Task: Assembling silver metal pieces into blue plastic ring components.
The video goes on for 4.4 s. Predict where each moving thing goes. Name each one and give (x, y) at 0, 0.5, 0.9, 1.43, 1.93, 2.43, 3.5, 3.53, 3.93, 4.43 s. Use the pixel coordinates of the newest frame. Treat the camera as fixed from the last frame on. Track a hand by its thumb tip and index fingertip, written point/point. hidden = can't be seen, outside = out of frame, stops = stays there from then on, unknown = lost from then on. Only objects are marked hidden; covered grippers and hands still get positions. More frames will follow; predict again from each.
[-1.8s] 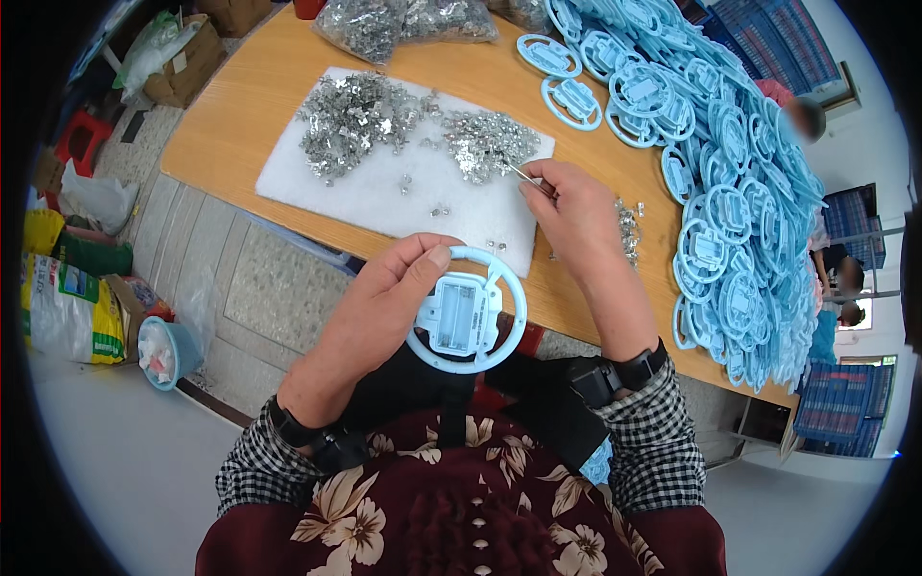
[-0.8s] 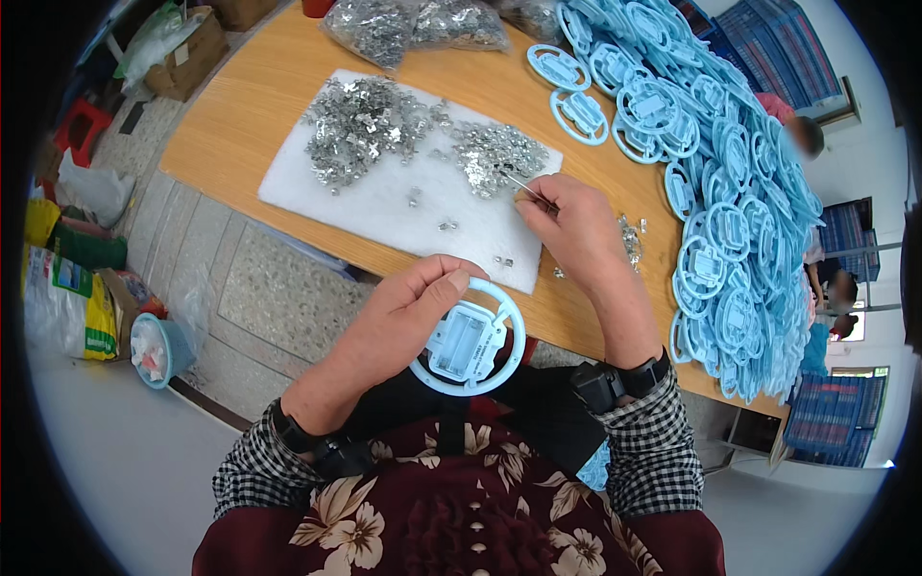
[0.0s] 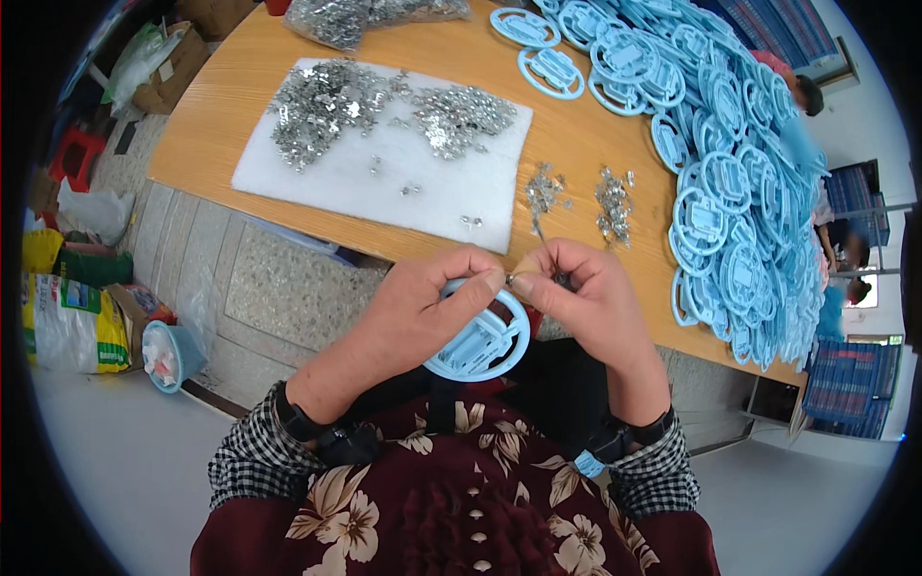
blue plastic ring: (474, 328) (493, 333) (503, 325) (531, 301) (530, 307) (523, 302) (550, 320) (548, 319) (565, 335) (629, 395)
small screwdriver: (549, 256) (550, 302) (536, 314) (578, 292) hidden hidden (606, 314) (605, 313) (629, 320) hidden
small silver metal piece: (509, 278) (522, 309) hidden hidden hidden hidden hidden hidden hidden hidden
left hand: (494, 281)/(497, 289) (504, 273)/(511, 281) (513, 261)/(516, 273) (539, 246)/(533, 250) (538, 245)/(529, 254) (533, 244)/(526, 251) (569, 316)/(582, 317) (572, 318)/(585, 317) (589, 328)/(603, 332) (639, 382)/(636, 368)
right hand: (518, 287)/(527, 287) (532, 318)/(546, 311) (543, 323)/(544, 304) (591, 312)/(586, 286) (591, 317)/(573, 278) (587, 315)/(570, 273) (587, 320)/(594, 297) (580, 320)/(588, 297) (614, 333)/(593, 323) (644, 393)/(633, 387)

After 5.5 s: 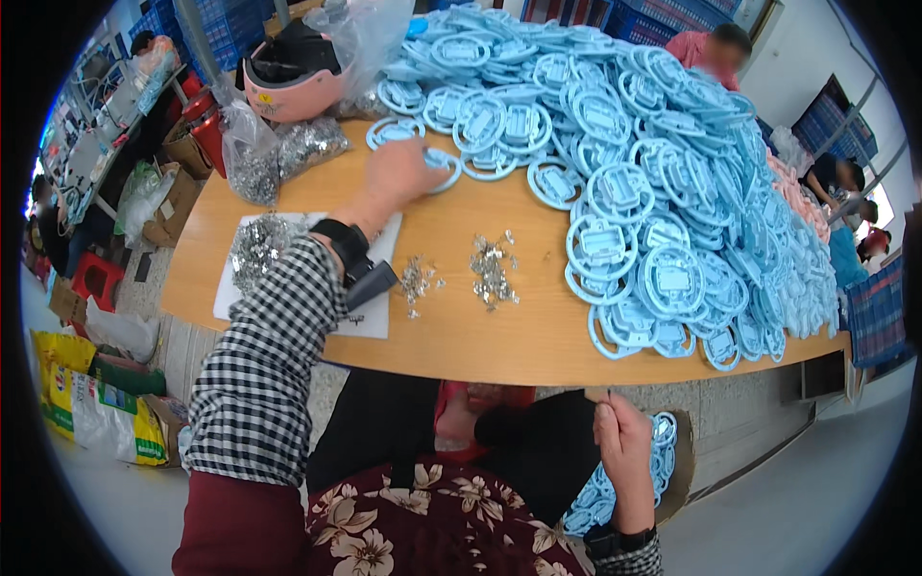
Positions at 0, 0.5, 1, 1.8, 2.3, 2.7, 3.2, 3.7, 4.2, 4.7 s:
blue plastic ring: (431, 170) (516, 373) (462, 380) (456, 396) (456, 396) (458, 377) (464, 402) (454, 412) (457, 393) (464, 377)
small screwdriver: (609, 397) (565, 366) (535, 327) (542, 311) (546, 303) (520, 331) (543, 348) (504, 376) (558, 351) (518, 360)
small silver metal piece: hidden hidden hidden hidden (523, 304) (497, 343) (499, 345) (512, 349) (524, 354) (494, 362)
left hand: (443, 177)/(419, 154) (504, 398)/(544, 350) (452, 350)/(469, 350) (459, 361)/(474, 367) (460, 358)/(475, 363) (486, 344)/(484, 340) (486, 345)/(492, 358) (483, 358)/(484, 379) (480, 348)/(486, 363) (470, 325)/(474, 334)
right hand: (604, 405)/(596, 402) (556, 375)/(531, 373) (513, 341)/(521, 318) (523, 316)/(530, 301) (531, 313)/(538, 311) (508, 345)/(518, 340) (518, 343)/(521, 328) (509, 378)/(506, 362) (531, 363)/(536, 360) (499, 368)/(504, 360)

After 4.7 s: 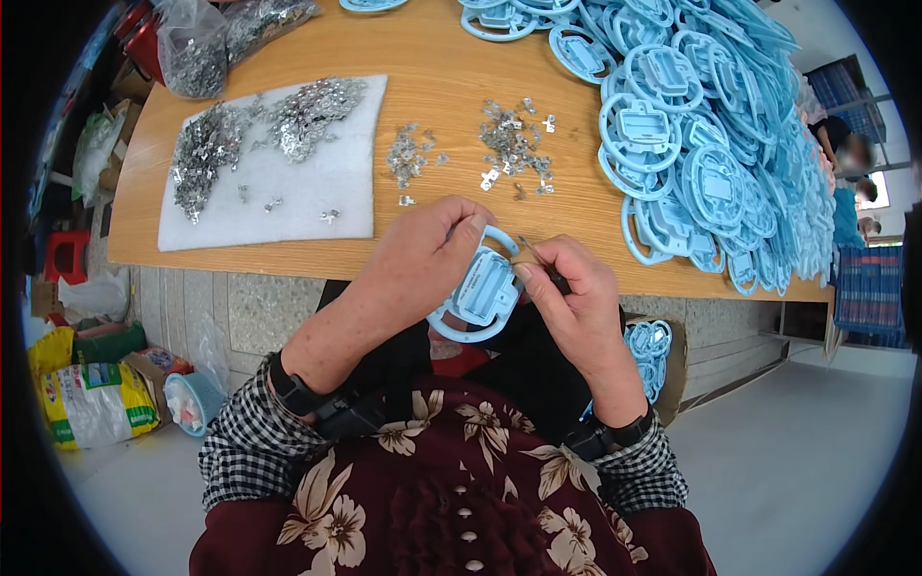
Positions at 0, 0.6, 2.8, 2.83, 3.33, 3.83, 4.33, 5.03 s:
blue plastic ring: (475, 285) (473, 281) (474, 267) (473, 263) (539, 259) (408, 328) (411, 300) (444, 294)
small screwdriver: (543, 264) (543, 241) hidden hidden (615, 254) (417, 206) (470, 206) (504, 221)
small silver metal piece: (406, 200) (406, 200) (406, 200) (406, 200) (406, 200) (404, 200) (430, 223) (477, 240)
left hand: (482, 217)/(483, 228) (489, 245)/(487, 227) (483, 244)/(520, 223) (488, 244)/(524, 223) (496, 265)/(506, 222) (399, 297)/(418, 274) (416, 250)/(422, 248) (454, 247)/(453, 243)
right hand: (520, 274)/(526, 263) (533, 263)/(535, 251) (514, 304)/(507, 266) (510, 309)/(502, 270) (582, 290)/(573, 284) (434, 215)/(429, 198) (439, 228)/(453, 218) (491, 241)/(491, 244)

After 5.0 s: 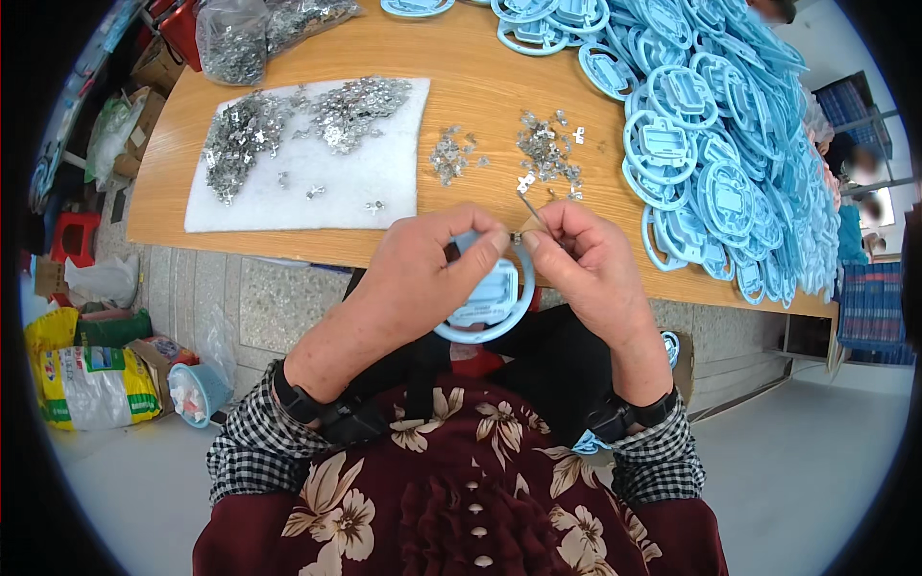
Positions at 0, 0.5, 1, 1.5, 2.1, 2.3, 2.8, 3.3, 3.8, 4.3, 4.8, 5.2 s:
blue plastic ring: (483, 287) (490, 247) (489, 252) (498, 268) (492, 286) (463, 268) (472, 276) (440, 316) (373, 320) (370, 317) (376, 309) (390, 277)
small screwdriver: (542, 222) (552, 240) (529, 243) (573, 222) (577, 233) (552, 250) (544, 232) (489, 246) (388, 139) (417, 130) (409, 124) (430, 160)
left hand: (495, 242)/(492, 240) (482, 237)/(472, 194) (485, 238)/(474, 198) (490, 258)/(485, 208) (482, 238)/(505, 237) (469, 223)/(506, 244) (493, 240)/(506, 272) (414, 281)/(449, 256) (360, 288)/(381, 252) (364, 281)/(386, 257) (364, 252)/(385, 243) (380, 212)/(398, 213)
right hand: (530, 239)/(529, 243) (535, 243)/(543, 238) (537, 253)/(535, 233) (551, 239)/(532, 253) (541, 253)/(522, 252) (517, 256)/(522, 221) (500, 253)/(507, 247) (466, 267)/(459, 236) (388, 158)/(389, 144) (409, 145)/(414, 131) (394, 136)/(402, 133) (402, 192)/(404, 190)

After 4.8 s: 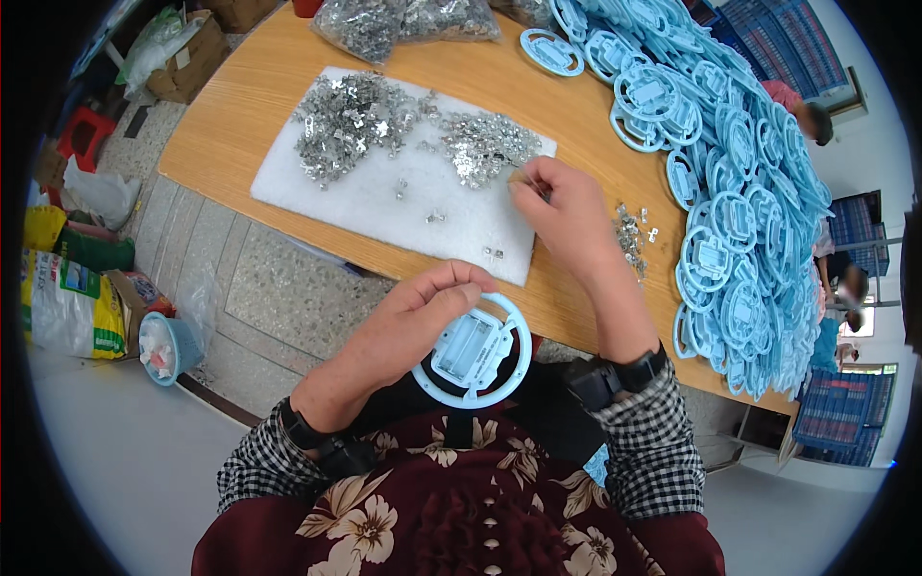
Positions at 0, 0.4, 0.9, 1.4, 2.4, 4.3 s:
blue plastic ring: (471, 350) (502, 326) (535, 338) (543, 331) (546, 332) (556, 338)
small screwdriver: (533, 181) (570, 236) (612, 301) (569, 312) hidden (608, 317)
small silver metal piece: hidden (524, 258) (575, 304) hidden hidden hidden
left hand: (474, 294)/(491, 289) (514, 267)/(520, 269) (541, 284)/(550, 287) (545, 276)/(552, 273) (548, 277)/(552, 275) (570, 326)/(578, 327)
right hand: (517, 187)/(521, 185) (540, 256)/(534, 251) (580, 315)/(580, 315) (570, 319)/(577, 309) (599, 343)/(590, 312) (583, 332)/(589, 338)

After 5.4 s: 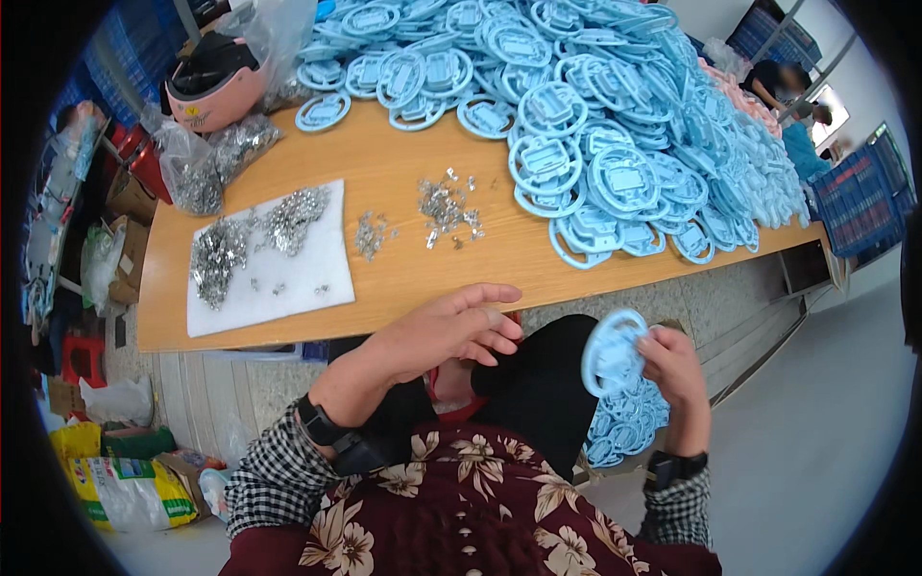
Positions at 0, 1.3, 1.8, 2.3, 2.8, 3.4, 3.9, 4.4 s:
blue plastic ring: (487, 117) (482, 117) (456, 152) (482, 176) (484, 184) (479, 201) (473, 267) (420, 337)
small screwdriver: hidden hidden hidden hidden hidden (583, 300) (547, 252) (494, 275)
left hand: (498, 310)/(513, 298) (478, 133)/(490, 118) (436, 178)/(454, 167) (462, 172)/(477, 166) (469, 174)/(480, 170) (446, 194)/(454, 187) (444, 268)/(459, 257) (402, 302)/(422, 290)
right hand: (638, 341)/(635, 352) (629, 355)/(623, 356) (635, 364)/(628, 365) (628, 351)/(622, 350) (621, 353)/(614, 350) (590, 306)/(583, 301) (519, 267)/(507, 270) (469, 293)/(471, 296)

